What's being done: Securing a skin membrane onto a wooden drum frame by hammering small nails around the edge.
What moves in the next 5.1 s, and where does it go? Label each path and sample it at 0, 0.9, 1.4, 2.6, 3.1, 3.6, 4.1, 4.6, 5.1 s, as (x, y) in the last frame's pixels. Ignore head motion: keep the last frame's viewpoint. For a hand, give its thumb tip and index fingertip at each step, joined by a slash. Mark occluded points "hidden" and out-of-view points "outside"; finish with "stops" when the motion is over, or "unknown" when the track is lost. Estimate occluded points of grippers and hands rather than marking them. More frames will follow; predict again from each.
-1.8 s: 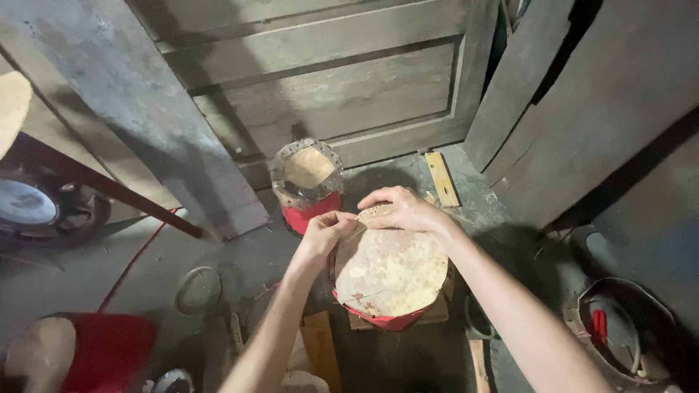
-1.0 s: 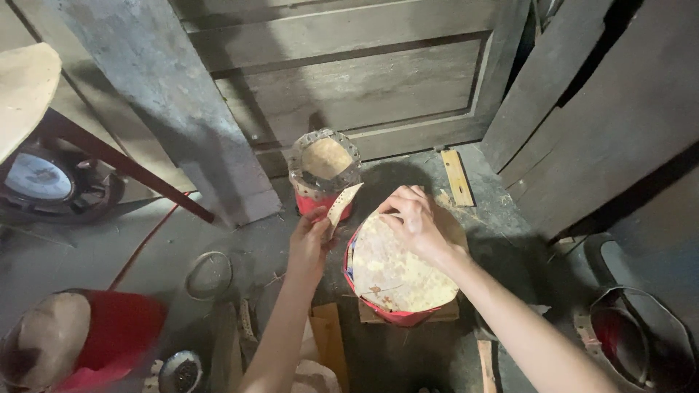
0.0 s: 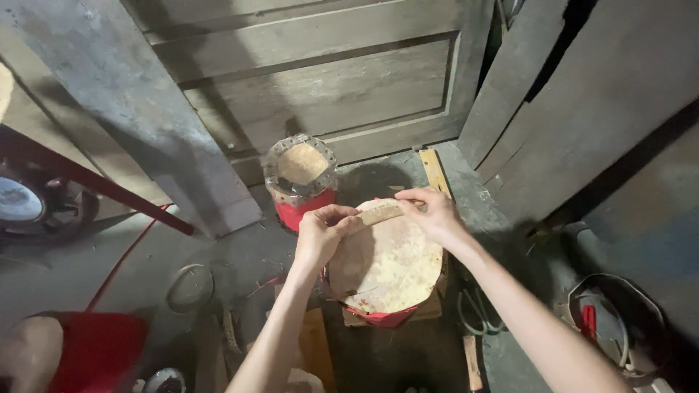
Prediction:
perforated hide strip: (379, 214) (390, 203) (384, 205) (389, 203) stops
left hand: (357, 221)/(358, 211) (373, 200)/(372, 194) (357, 208)/(362, 197) (376, 210)/(377, 195) (357, 226)/(357, 192) (366, 219)/(362, 201) (375, 211)/(383, 195) stops
right hand: (400, 207)/(397, 198) (410, 207)/(411, 200) (411, 211)/(414, 206) (404, 212)/(403, 205) (407, 213)/(404, 204) (407, 211)/(403, 202) (407, 210)/(404, 202) (406, 211)/(401, 202) (404, 213)/(398, 203)

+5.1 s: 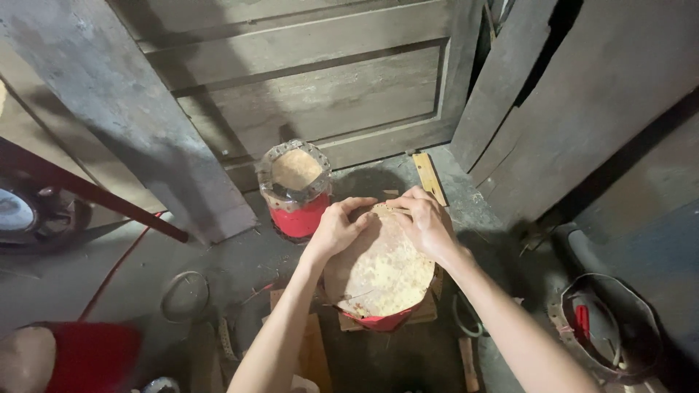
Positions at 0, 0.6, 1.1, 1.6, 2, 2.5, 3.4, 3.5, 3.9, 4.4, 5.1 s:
perforated hide strip: (381, 209) (390, 201) (386, 202) (387, 204) (384, 209) (383, 213) (364, 212) stops
left hand: (371, 217)/(375, 200) (385, 220)/(378, 205) (370, 199)/(367, 194) (373, 193)/(371, 192) (378, 201)/(368, 193) (373, 209)/(366, 198) (238, 358)/(247, 347) outside outside (177, 391)/outside outside
right hand: (396, 217)/(390, 208) (399, 198)/(397, 199) (386, 207)/(390, 200) (390, 209)/(391, 214) (388, 218)/(392, 208) (387, 220)/(388, 216) (376, 234)/(382, 224) (375, 227)/(382, 222) (377, 230)/(381, 222) (375, 236)/(379, 223) (380, 238)/(380, 227)

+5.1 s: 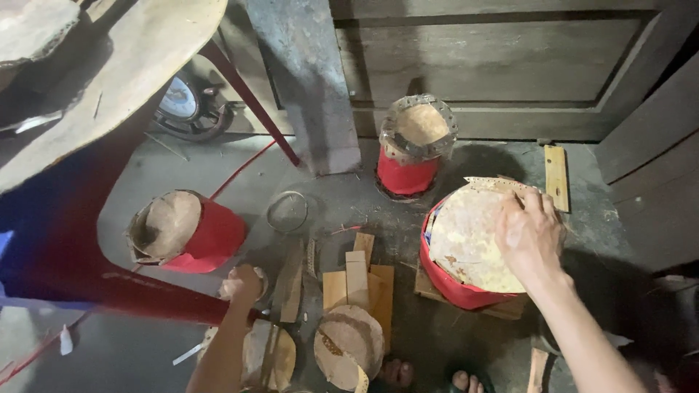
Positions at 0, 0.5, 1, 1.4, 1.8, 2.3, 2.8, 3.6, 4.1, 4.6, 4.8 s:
perforated hide strip: (494, 183) (493, 184) (492, 184) (492, 184) (494, 184) (493, 184) (494, 184) (496, 184) (502, 185) (516, 188) (518, 186)
left hand: (251, 287)/(241, 283) (245, 279)/(242, 285) (336, 258)/(338, 262) (267, 268)/(264, 269) (255, 275)/(246, 279) (258, 274)/(249, 276) (254, 278)/(246, 281) (385, 263)/(395, 246) (495, 169)/(499, 163) (498, 178)/(505, 175) (498, 176)/(503, 174)
right hand: (506, 213)/(508, 203) (506, 214)/(509, 200) (505, 214)/(508, 202) (506, 213)/(507, 199) (506, 216)/(510, 200) (506, 216)/(509, 199) (505, 214)/(508, 201) (509, 218)/(512, 197) (510, 227)/(508, 217) (510, 231)/(505, 207) (514, 232)/(508, 201)

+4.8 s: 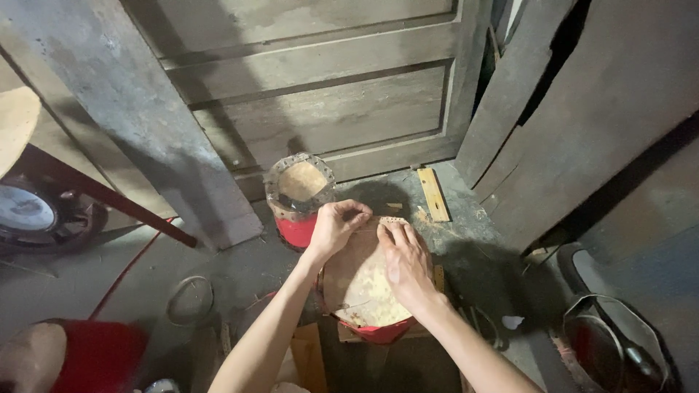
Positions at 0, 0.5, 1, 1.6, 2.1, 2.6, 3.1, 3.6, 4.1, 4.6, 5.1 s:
claw hammer: (461, 381) (461, 381) (461, 381) (461, 381) (461, 381) (461, 381) (461, 381) (466, 387) (469, 392) (497, 319) (408, 239)
left hand: (365, 217)/(370, 214) (370, 217)/(375, 213) (370, 219)/(375, 216) (369, 220)/(375, 213) (371, 224)/(372, 218) (374, 225)/(375, 218) (374, 224)/(375, 220) stops
right hand: (394, 262)/(382, 235) (397, 260)/(382, 237) (395, 258)/(384, 243) (396, 259)/(382, 239) (394, 258)/(382, 237) (390, 244)/(380, 237) (483, 294)/(476, 286) outside outside (494, 349)/(490, 340) (414, 264)/(412, 269)

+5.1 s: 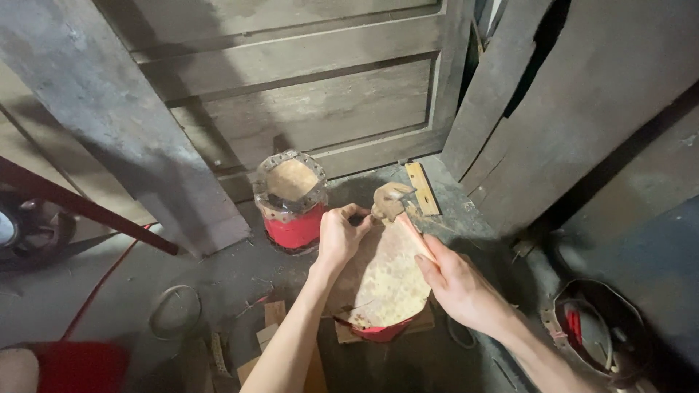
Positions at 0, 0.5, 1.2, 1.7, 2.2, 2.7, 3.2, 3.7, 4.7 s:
claw hammer: (413, 235) (402, 223) (405, 223) (406, 224) (408, 222) (403, 227) (411, 219) (410, 225) (413, 232)
right hand: (419, 259)/(417, 265) (411, 249)/(411, 256) (413, 248)/(410, 251) (413, 250)/(412, 258) (417, 249)/(413, 251) (411, 252)/(408, 251) (417, 246)/(416, 247) (419, 254)/(422, 264) (417, 261)/(414, 257)

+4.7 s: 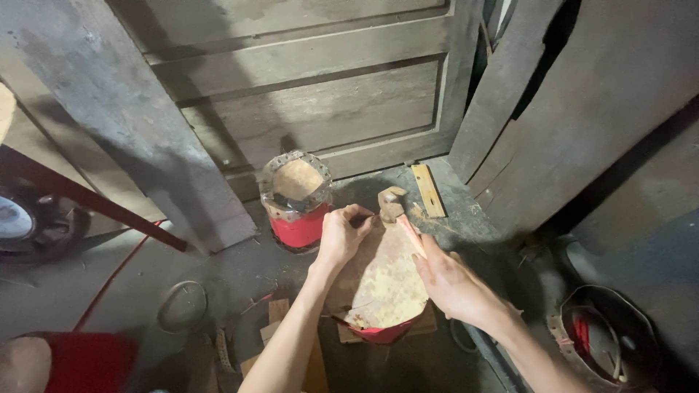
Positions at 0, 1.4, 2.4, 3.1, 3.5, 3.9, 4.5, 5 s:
right hand: (417, 263)/(414, 259) (413, 252)/(400, 203) (407, 255)/(396, 209) (423, 267)/(414, 216) (428, 268)/(423, 219) (425, 268)/(419, 221) stops

